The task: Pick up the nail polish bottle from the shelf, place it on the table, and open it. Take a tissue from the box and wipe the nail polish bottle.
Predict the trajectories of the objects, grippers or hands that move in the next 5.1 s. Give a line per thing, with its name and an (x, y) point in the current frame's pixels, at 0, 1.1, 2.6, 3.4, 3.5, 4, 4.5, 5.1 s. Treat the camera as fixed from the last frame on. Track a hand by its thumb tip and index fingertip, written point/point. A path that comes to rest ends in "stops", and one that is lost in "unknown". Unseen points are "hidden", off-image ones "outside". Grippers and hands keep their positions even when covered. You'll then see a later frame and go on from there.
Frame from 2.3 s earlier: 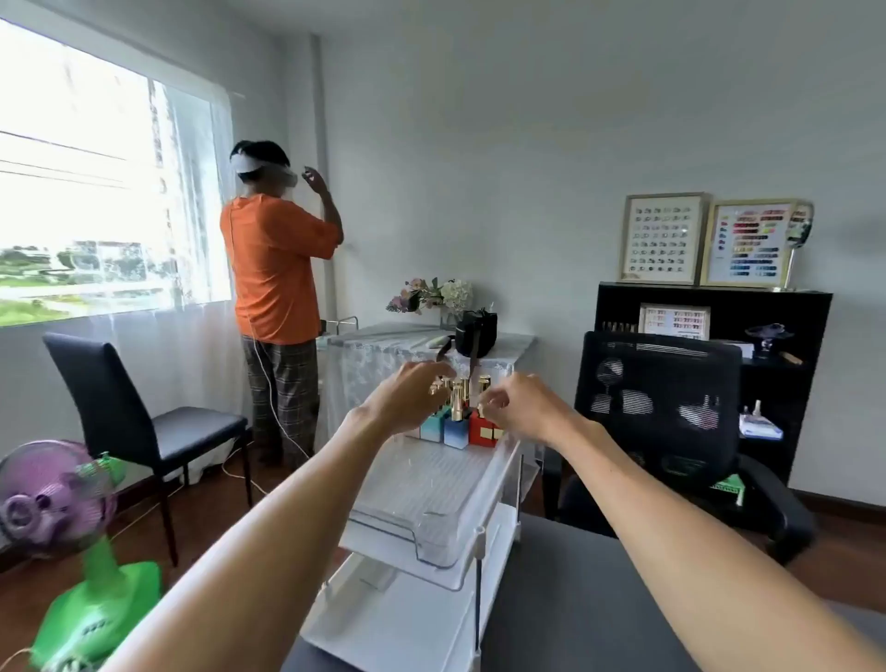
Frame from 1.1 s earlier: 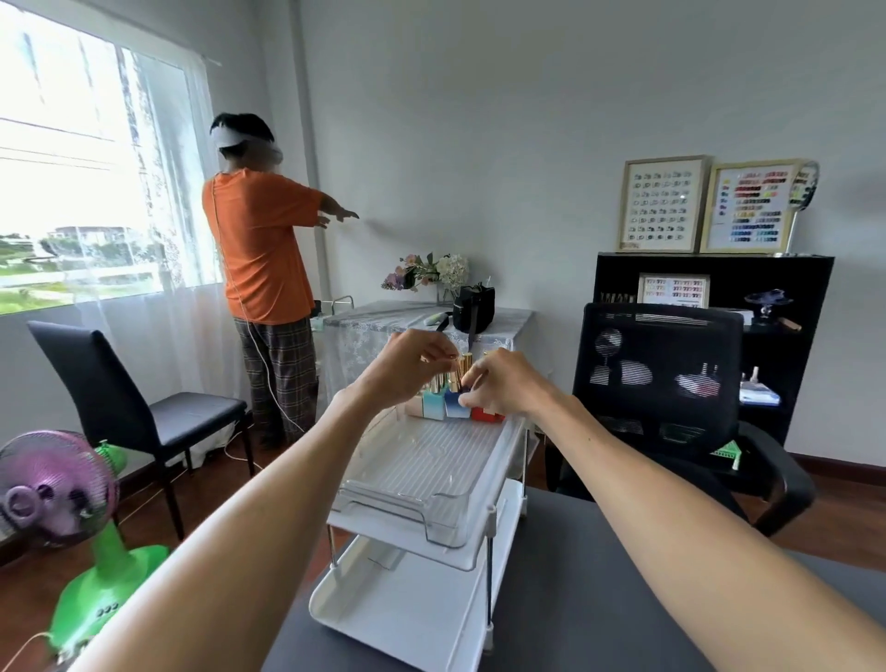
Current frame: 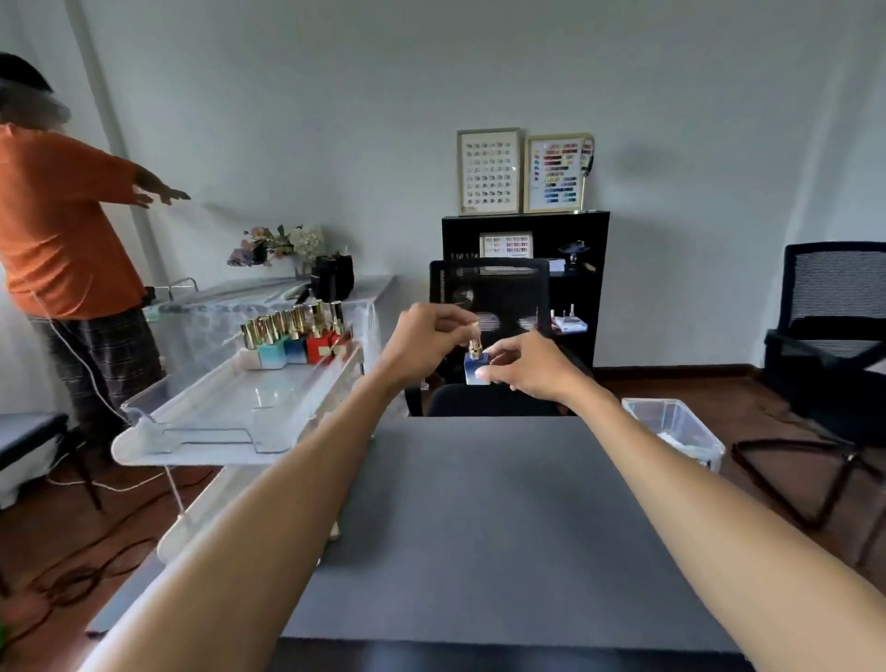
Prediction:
blue nail polish bottle: (476, 370) (486, 467) stops
gold cap with brush: (475, 342) (488, 442) (490, 438) (487, 431) (482, 425) (446, 423) (433, 429) (445, 449)
left hand: (476, 335)/(475, 326) (492, 443)/(489, 434) (502, 450)/(489, 436) (498, 427)/(496, 420) (492, 420)/(489, 418) (443, 430)/(434, 431) (434, 441)/(437, 439) (451, 461)/(445, 454)
right hand: (477, 376)/(479, 370) (490, 469)/(490, 459) stops

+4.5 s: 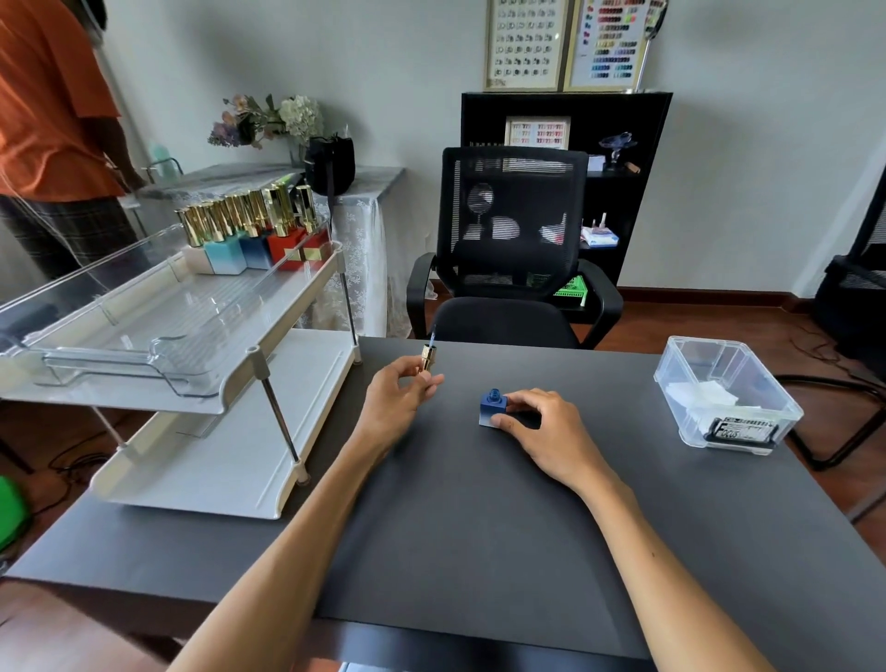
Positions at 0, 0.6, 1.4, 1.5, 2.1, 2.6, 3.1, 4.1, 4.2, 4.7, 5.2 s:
blue nail polish bottle: (491, 412) (492, 410) (491, 409) (492, 409) (492, 409) (492, 409) (493, 409) (546, 421) (563, 421) (579, 416) (580, 415)
gold cap with brush: (428, 359) (441, 382) stops
left hand: (428, 373)/(432, 369) (448, 396)/(441, 387) (446, 402)/(441, 396) (445, 401)/(440, 396) (446, 402)/(442, 398) (446, 401)/(442, 395) (427, 418)/(412, 397) (537, 426)/(543, 416) (554, 424)/(560, 415) (570, 422)/(577, 408) (573, 422)/(578, 409)
right hand: (493, 413)/(497, 397) (493, 413)/(496, 397) (493, 413)/(497, 396) (493, 413)/(497, 395) (493, 413)/(498, 394) (494, 413)/(498, 394) (494, 413)/(498, 396) (595, 389)/(581, 370) (661, 351)/(647, 335) (724, 386)/(721, 405) (725, 389)/(741, 400)

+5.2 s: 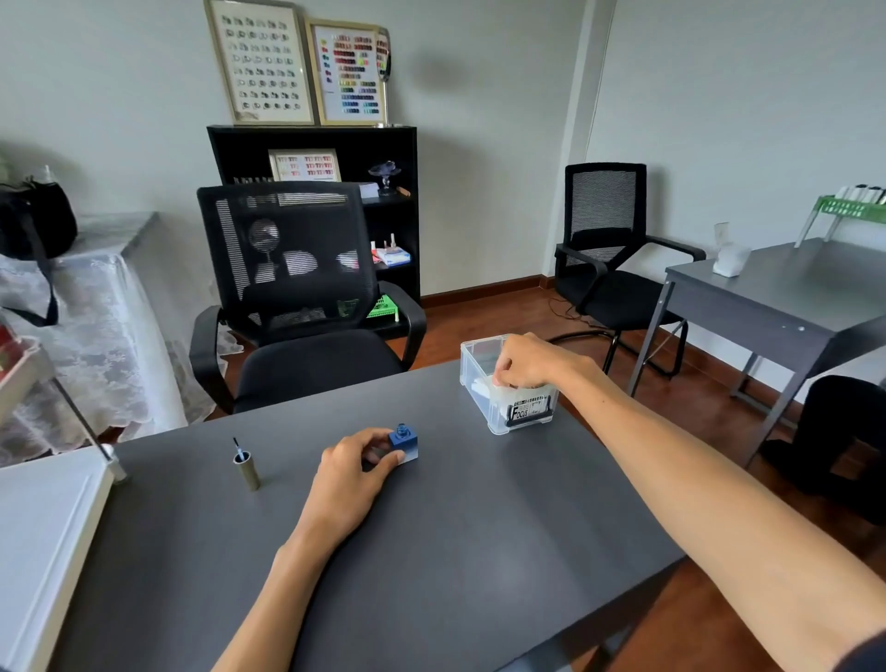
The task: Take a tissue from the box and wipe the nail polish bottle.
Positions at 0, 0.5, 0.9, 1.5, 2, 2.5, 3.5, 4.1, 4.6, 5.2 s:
small white tissue: hidden (494, 345) (500, 386) (503, 386) (502, 361) (518, 371) (458, 460) (452, 456) (431, 418) (409, 426)
right hand: (510, 378)/(521, 385) (523, 332)/(514, 345) (514, 369)/(508, 390) (509, 370)/(502, 386) (515, 347)/(519, 361) (521, 346)/(523, 360) (454, 407)/(439, 403) (445, 453)/(445, 460) (438, 417)/(428, 408) (420, 426)/(404, 419)

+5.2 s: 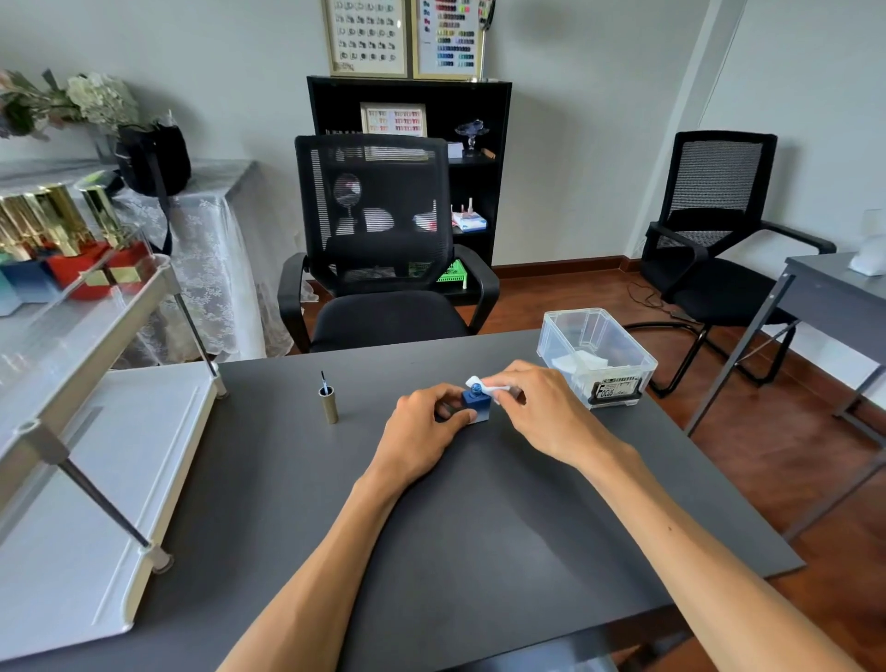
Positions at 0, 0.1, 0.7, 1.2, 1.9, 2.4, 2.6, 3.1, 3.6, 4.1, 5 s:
small white tissue: (485, 387) (487, 389) (493, 399) (485, 392) (492, 395) (493, 398) (494, 397) (495, 403) (491, 401) (495, 403) (488, 406)
left hand: (472, 410)/(473, 397) (473, 411)/(472, 397) (475, 409)/(470, 396) (478, 412)/(474, 397) (481, 415)/(480, 397) (488, 420)/(466, 416) (488, 424)/(473, 410) (485, 418)/(481, 404) (488, 418)/(477, 407) (493, 422)/(469, 419) (472, 427)/(473, 413)
right hand: (496, 389)/(479, 379) (495, 392)/(480, 384) (502, 401)/(486, 391) (502, 386)/(481, 384) (507, 389)/(484, 389) (512, 400)/(489, 387) (512, 398)/(490, 387) (513, 401)/(489, 391) (506, 396)/(484, 386) (514, 400)/(493, 389) (506, 406)/(483, 395)

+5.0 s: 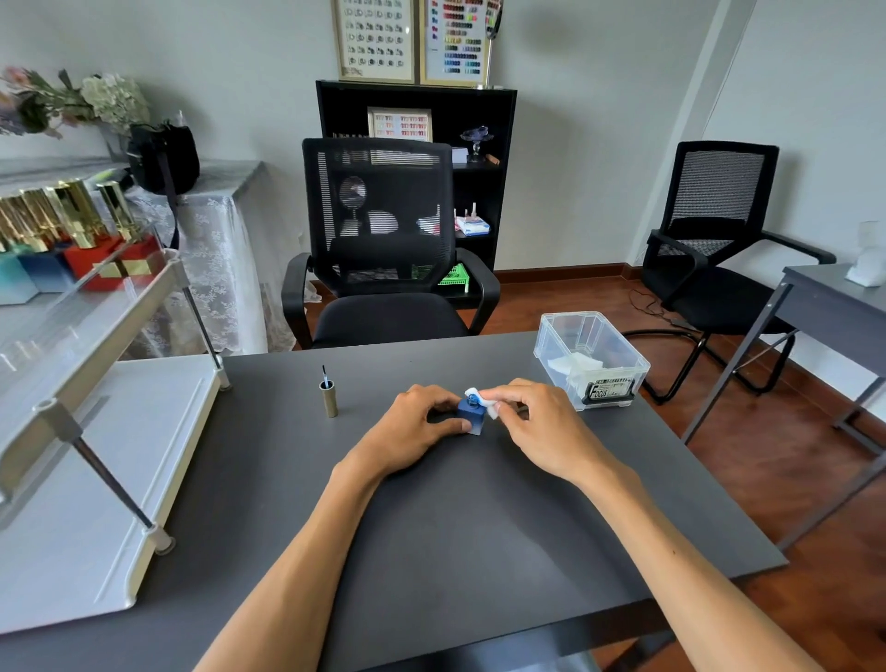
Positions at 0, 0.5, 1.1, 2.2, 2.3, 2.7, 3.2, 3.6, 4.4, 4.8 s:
left hand: (468, 422)/(469, 409) (473, 420)/(462, 413) (473, 421)/(467, 412) (474, 417)/(464, 412) (474, 417)/(464, 413) (476, 416)/(462, 419) stops
right hand: (501, 403)/(479, 392) (499, 403)/(479, 394) (498, 394)/(468, 393) (488, 400)/(476, 388) (488, 400)/(479, 390) (488, 390)/(479, 392) (490, 388)/(480, 387) (493, 394)/(484, 396) (497, 387)/(487, 395) (493, 386)/(487, 394)

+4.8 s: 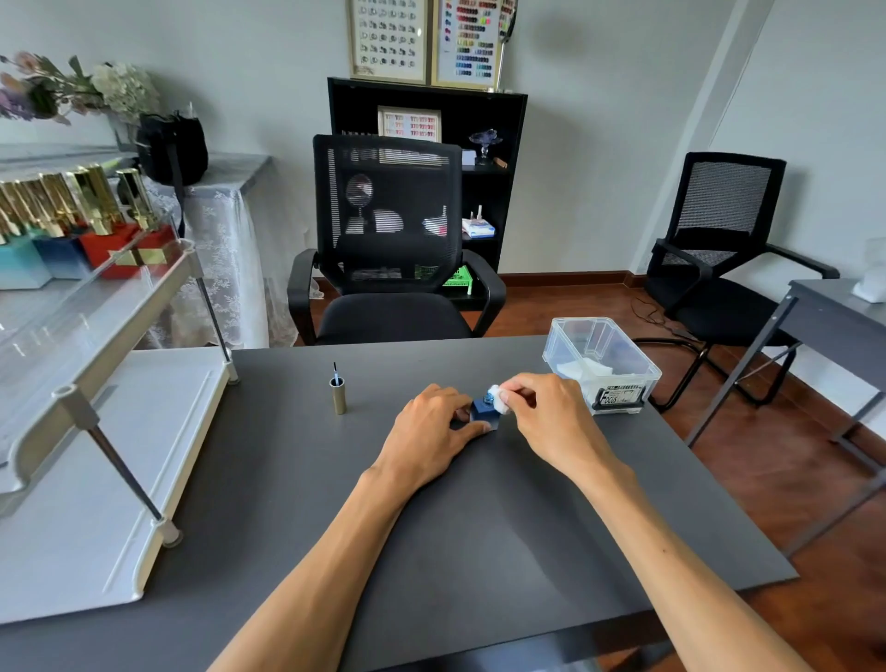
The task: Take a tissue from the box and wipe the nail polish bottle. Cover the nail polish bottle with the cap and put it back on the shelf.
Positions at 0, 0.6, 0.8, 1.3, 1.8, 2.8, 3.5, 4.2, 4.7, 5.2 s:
blue nail polish bottle: (485, 412) (479, 411) (479, 410) (479, 405) (487, 409) (485, 406) (493, 414) (491, 411) (461, 405) (461, 403)
left hand: (490, 420)/(470, 423) (497, 435)/(479, 403) (480, 424)/(483, 400) (490, 425)/(478, 412) (496, 425)/(480, 411) (491, 416)/(474, 421) (491, 415)/(482, 409) (493, 415)/(473, 416) (458, 406)/(449, 391) (461, 410)/(436, 416)
right hand: (505, 389)/(498, 397) (506, 394)/(498, 399) (503, 390)/(495, 394) (502, 397)/(499, 403) (501, 387)/(496, 395) (504, 392)/(501, 399) (494, 385)/(486, 393) (523, 396)/(514, 402) (497, 384)/(491, 380) (471, 415)/(471, 382)

